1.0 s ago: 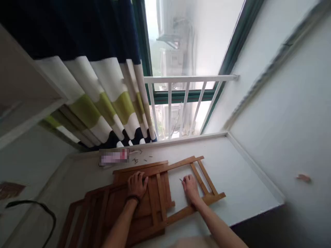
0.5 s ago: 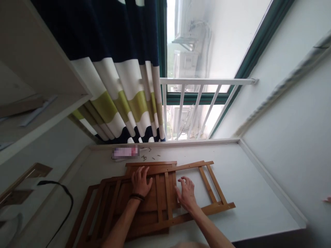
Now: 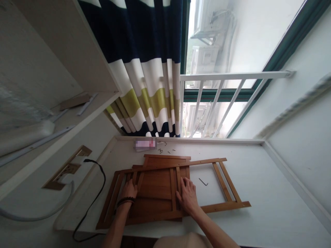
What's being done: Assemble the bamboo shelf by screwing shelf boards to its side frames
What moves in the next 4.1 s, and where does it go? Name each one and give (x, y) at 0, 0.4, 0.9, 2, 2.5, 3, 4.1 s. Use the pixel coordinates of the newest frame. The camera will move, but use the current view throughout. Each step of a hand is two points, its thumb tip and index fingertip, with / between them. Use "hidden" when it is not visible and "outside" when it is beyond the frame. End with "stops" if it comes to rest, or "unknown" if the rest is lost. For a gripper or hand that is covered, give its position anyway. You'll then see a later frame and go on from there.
bamboo ladder-shaped side frame: (179, 189) (173, 191) (171, 188) (178, 196) (178, 194) (207, 170) outside
bamboo ladder-shaped side frame: (173, 190) (171, 192) (169, 190) (204, 173) stops
left hand: (134, 185)/(132, 180) (129, 181)/(126, 176) (127, 182)/(123, 184) (136, 177)/(132, 174) (121, 201)/(119, 198) unknown
right hand: (179, 192)/(180, 179) (174, 193)/(176, 179) (193, 180)/(196, 169) (195, 184)/(195, 186) (177, 187)/(179, 188) (205, 155)/(203, 162) outside/(319, 148)

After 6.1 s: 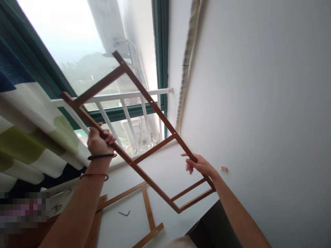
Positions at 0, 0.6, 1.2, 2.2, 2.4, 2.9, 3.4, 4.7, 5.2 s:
bamboo ladder-shaped side frame: (154, 149) (204, 140) (210, 137) (163, 151) stops
bamboo shelf board: (47, 233) (47, 233) (47, 233) (47, 233) (47, 233) hidden hidden (92, 181) hidden
left hand: (91, 126)/(102, 124) (176, 150)/(176, 142) (175, 174)/(174, 165) outside/(89, 238) outside/(89, 239) outside outside outside outside
right hand: (188, 162)/(184, 159) (201, 171)/(200, 175) (196, 182)/(198, 177) (133, 223)/(132, 225) (131, 224)/(131, 227) (92, 211)/(93, 203) (78, 226)/(91, 220) (133, 183)/(133, 184) (96, 221)/(102, 222)

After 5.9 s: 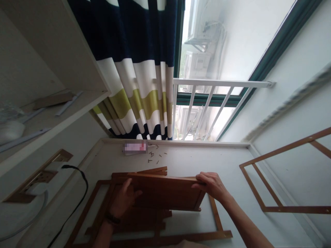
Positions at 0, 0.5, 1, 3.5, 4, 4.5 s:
bamboo shelf board: (160, 193) (145, 196) (130, 200) (226, 179) (232, 185) (232, 186)
small metal screw: hidden hidden hidden hidden (316, 217) (291, 208)
right hand: (195, 185)/(199, 183) (209, 172)/(209, 175) (176, 158)/(175, 158) (284, 191)/(272, 189) (325, 217)/(309, 216) (298, 206)/(288, 207)

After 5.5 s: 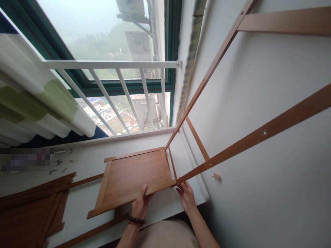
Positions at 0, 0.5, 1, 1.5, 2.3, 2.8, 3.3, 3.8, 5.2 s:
bamboo shelf board: (136, 179) (135, 180) (136, 182) (135, 183) (134, 178) (134, 178) (132, 176) (132, 177) (136, 165)
small metal screw: (179, 186) (179, 185) (177, 186) (176, 186) (176, 186) (176, 187) (177, 186) (176, 186) (174, 178)
left hand: (147, 187)/(144, 184) (146, 189)/(143, 186) (146, 190)/(143, 187) (145, 191)/(142, 189) (145, 189)/(141, 183) (144, 188)/(141, 184) (145, 187)/(142, 184) (144, 187)/(142, 184) (144, 174)/(142, 172)
right hand: (182, 182)/(180, 181) (181, 182)/(179, 182) (180, 183)/(178, 182) (178, 184)/(176, 183) (178, 185)/(175, 184) (177, 182)/(175, 185) (178, 181)/(177, 188) (177, 182)/(176, 188) (177, 174)/(174, 177)

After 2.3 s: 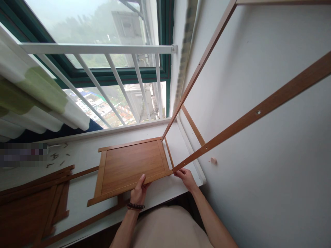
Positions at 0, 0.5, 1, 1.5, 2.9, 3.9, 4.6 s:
bamboo shelf board: (133, 167) (133, 167) (131, 165) (132, 166) (137, 155) (141, 155) (133, 158)
small metal screw: (175, 172) (174, 173) (175, 172) (175, 172) (172, 165) stops
left hand: (145, 176)/(141, 172) (144, 176)/(141, 172) (144, 175)/(141, 172) (144, 175)/(141, 172) (143, 163)/(141, 161) (143, 163)/(140, 163) (143, 165)/(142, 164)
right hand: (177, 171)/(174, 171) (175, 169)/(173, 172) (176, 168)/(175, 174) (176, 169)/(174, 174) (175, 161)/(172, 164) (173, 162)/(171, 164) (173, 166)/(171, 165)

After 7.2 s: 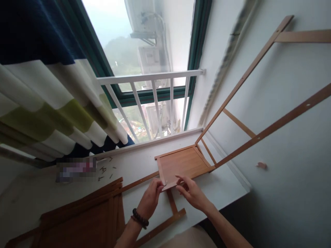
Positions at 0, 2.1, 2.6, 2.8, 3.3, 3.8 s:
bamboo ladder-shaped side frame: (240, 124) (217, 125) (216, 127) (214, 128) (178, 130) (179, 128)
bamboo shelf board: (184, 166) hidden hidden hidden (186, 156) (186, 157)
small metal hex key: (168, 183) (205, 142) (198, 141) (196, 143) (210, 170) (207, 168)
right hand: (180, 187)/(176, 178) (223, 143)/(217, 146) (219, 142)/(211, 145) (215, 143)/(207, 146) (220, 166)/(216, 168) (217, 164)/(214, 167)

